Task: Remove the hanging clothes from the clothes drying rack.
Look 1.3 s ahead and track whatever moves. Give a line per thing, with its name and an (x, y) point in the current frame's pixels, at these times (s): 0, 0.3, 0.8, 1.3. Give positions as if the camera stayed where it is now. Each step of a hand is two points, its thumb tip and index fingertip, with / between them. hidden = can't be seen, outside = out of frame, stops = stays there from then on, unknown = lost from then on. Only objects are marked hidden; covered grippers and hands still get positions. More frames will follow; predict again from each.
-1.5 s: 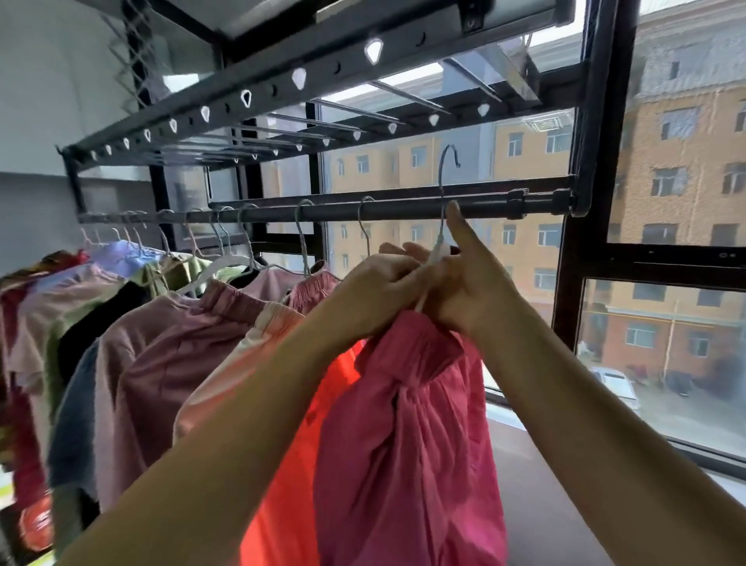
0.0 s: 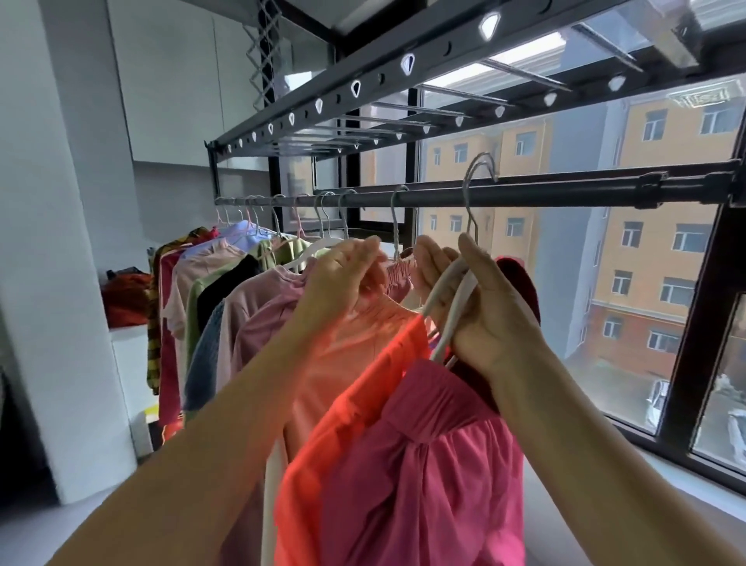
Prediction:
magenta trousers on hanger: (431, 478) (454, 478) (415, 488) (256, 464)
bright orange trousers on hanger: (338, 438) (353, 460) (317, 473) (258, 480)
peach trousers on hanger: (338, 373) (346, 388) (308, 385) hidden
left hand: (379, 243)/(389, 260) (392, 288)/(384, 294) (347, 239)/(345, 273) (250, 352)/(265, 382)
right hand: (456, 242)/(437, 247) (453, 286)/(427, 293) (439, 286)/(397, 294) (291, 317)/(262, 320)

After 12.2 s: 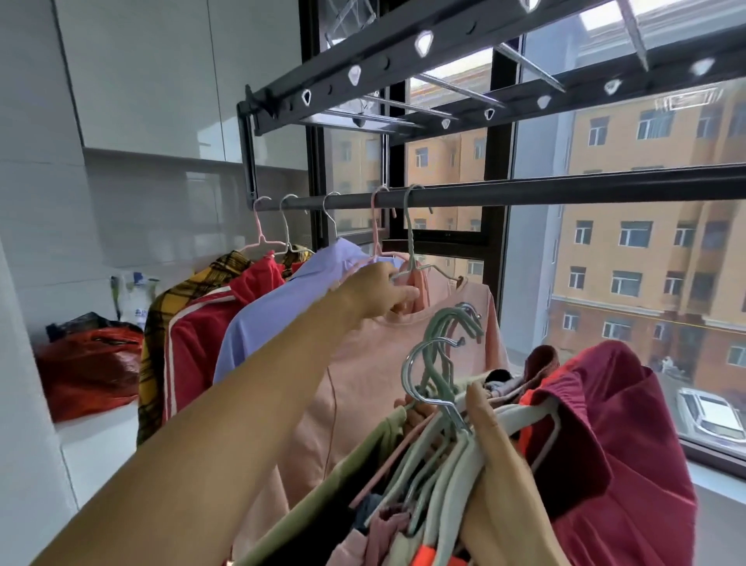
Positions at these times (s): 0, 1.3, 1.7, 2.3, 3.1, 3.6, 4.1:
light pink T-shirt on hanger: (373, 385) (407, 351) (365, 393) (299, 459) hidden hidden hidden
pink collared blouse on hanger: hidden (277, 349) (277, 349) (293, 393) (411, 373) hidden hidden
left hand: (413, 285)/(400, 296) (349, 362)/(386, 371) (363, 290)/(352, 268) (327, 259)/(332, 260) (331, 419)/(346, 432) unknown

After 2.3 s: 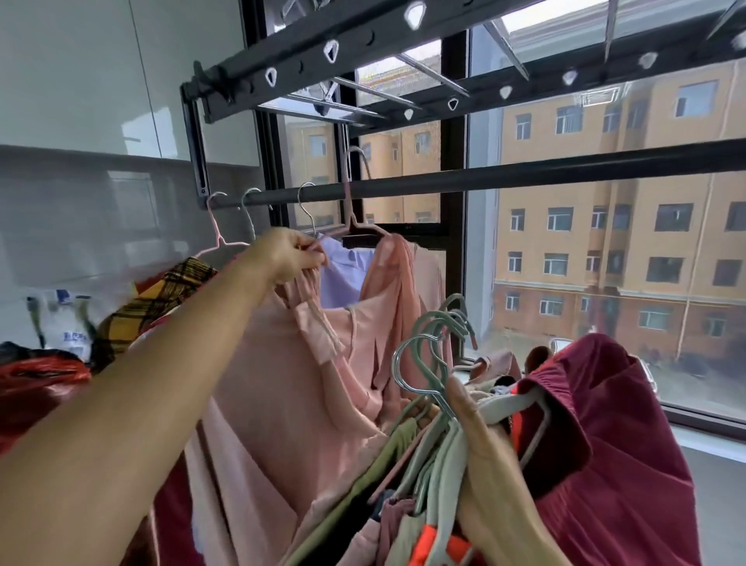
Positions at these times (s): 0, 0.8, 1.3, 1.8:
pink collared blouse on hanger: (303, 408) (442, 371) hidden hidden
left hand: (319, 257)/(326, 258) (362, 433)/(370, 443) unknown

